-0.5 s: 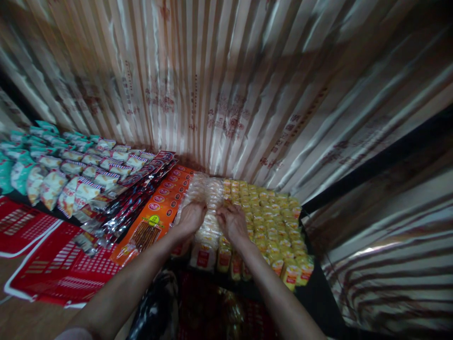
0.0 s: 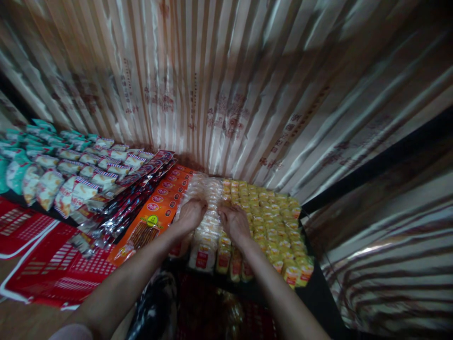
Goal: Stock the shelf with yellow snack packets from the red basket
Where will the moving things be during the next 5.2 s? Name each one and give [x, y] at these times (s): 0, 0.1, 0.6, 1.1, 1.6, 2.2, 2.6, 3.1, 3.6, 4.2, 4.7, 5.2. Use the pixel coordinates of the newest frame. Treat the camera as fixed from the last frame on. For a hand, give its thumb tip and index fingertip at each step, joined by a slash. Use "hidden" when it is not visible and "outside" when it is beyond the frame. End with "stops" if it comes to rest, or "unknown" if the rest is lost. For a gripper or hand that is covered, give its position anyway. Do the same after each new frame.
left hand: [205, 207]/[206, 209] [205, 207]/[205, 210] [205, 206]/[207, 207] [205, 206]/[206, 207] [206, 208]/[210, 210] [205, 202]/[205, 199] [205, 203]/[206, 204] [205, 206]/[211, 209] [205, 206]/[211, 209] [208, 200]/[212, 200] [207, 202]/[212, 204] [207, 201]/[212, 203]
right hand: [221, 212]/[218, 213] [221, 212]/[218, 215] [220, 212]/[217, 214] [220, 213]/[217, 210] [221, 213]/[217, 213] [221, 208]/[221, 201] [223, 208]/[220, 210] [222, 207]/[222, 214] [220, 204]/[219, 200] [222, 204]/[217, 205] [223, 199]/[219, 198] [222, 198]/[219, 198]

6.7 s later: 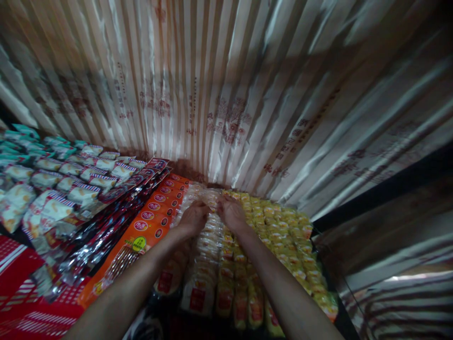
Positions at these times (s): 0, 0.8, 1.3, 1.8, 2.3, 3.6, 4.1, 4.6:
left hand: [204, 215]/[212, 214] [204, 212]/[210, 214] [205, 212]/[211, 212] [204, 210]/[212, 206] [214, 278]/[217, 254] outside/[283, 333] outside/[285, 326] outside/[282, 323]
right hand: [220, 209]/[216, 205] [219, 202]/[216, 203] [219, 202]/[215, 198] [218, 200]/[215, 199] [251, 267]/[244, 252] outside/[276, 327] outside/[290, 316] [258, 260]/[257, 245]

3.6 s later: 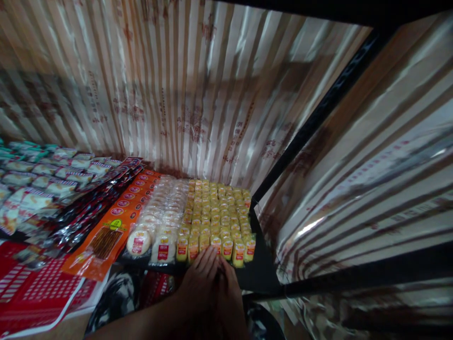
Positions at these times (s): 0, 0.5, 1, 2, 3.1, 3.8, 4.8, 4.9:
left hand: [215, 281]/[220, 259] [222, 276]/[224, 257] [220, 270]/[223, 257] [219, 270]/[222, 257] [229, 283]/[236, 264] [227, 276]/[232, 258] [226, 271]/[231, 256] [226, 270]/[232, 255]
right hand: [223, 273]/[219, 260] [228, 260]/[223, 246] [206, 217]/[209, 211] [237, 253]/[235, 245] [233, 263]/[227, 250] [235, 245]/[232, 232] [225, 215]/[223, 208] [226, 211]/[225, 205]

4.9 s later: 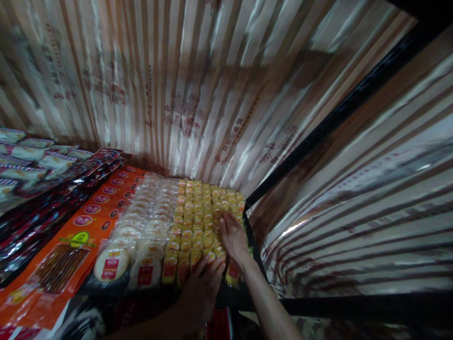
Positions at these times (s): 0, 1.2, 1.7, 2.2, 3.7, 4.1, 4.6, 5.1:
right hand: [222, 220]/[220, 212] [221, 207]/[219, 203] [221, 206]/[218, 202] [218, 200]/[216, 194] [216, 196]/[215, 198] [216, 196]/[214, 197] [222, 194]/[218, 192] [222, 192]/[219, 188]

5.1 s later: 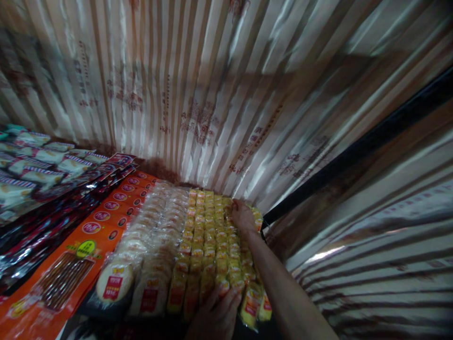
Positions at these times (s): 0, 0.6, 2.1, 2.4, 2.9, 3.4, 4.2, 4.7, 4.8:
yellow snack packet with red label: [250, 307] [250, 307] [252, 292] [252, 293] [250, 293] [258, 305] [252, 295] [251, 292] [250, 291]
left hand: [237, 322]/[241, 300] [235, 332]/[243, 306] [236, 337]/[245, 310] [234, 336]/[244, 310] outside/[249, 319] outside/[268, 333] [245, 339]/[260, 320] stops
right hand: [236, 206]/[233, 201] [280, 243]/[276, 231] [250, 301]/[256, 286] [249, 302]/[257, 286] [247, 305]/[253, 287] unknown

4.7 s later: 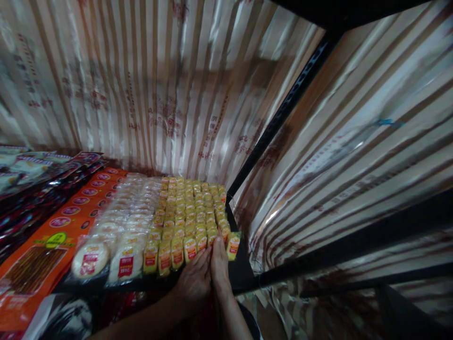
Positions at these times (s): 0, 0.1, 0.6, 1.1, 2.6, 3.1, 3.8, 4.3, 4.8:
yellow snack packet with red label: [233, 246] [233, 246] [233, 246] [233, 246] [233, 246] [233, 246] [230, 244] [228, 242] [220, 236]
right hand: [218, 236]/[217, 229] [218, 236]/[218, 229] [217, 228]/[213, 223] [218, 225]/[215, 220] [213, 208]/[213, 209] [212, 207]/[211, 208] [221, 218]/[224, 206] [233, 236]/[236, 227] [223, 231]/[226, 222]

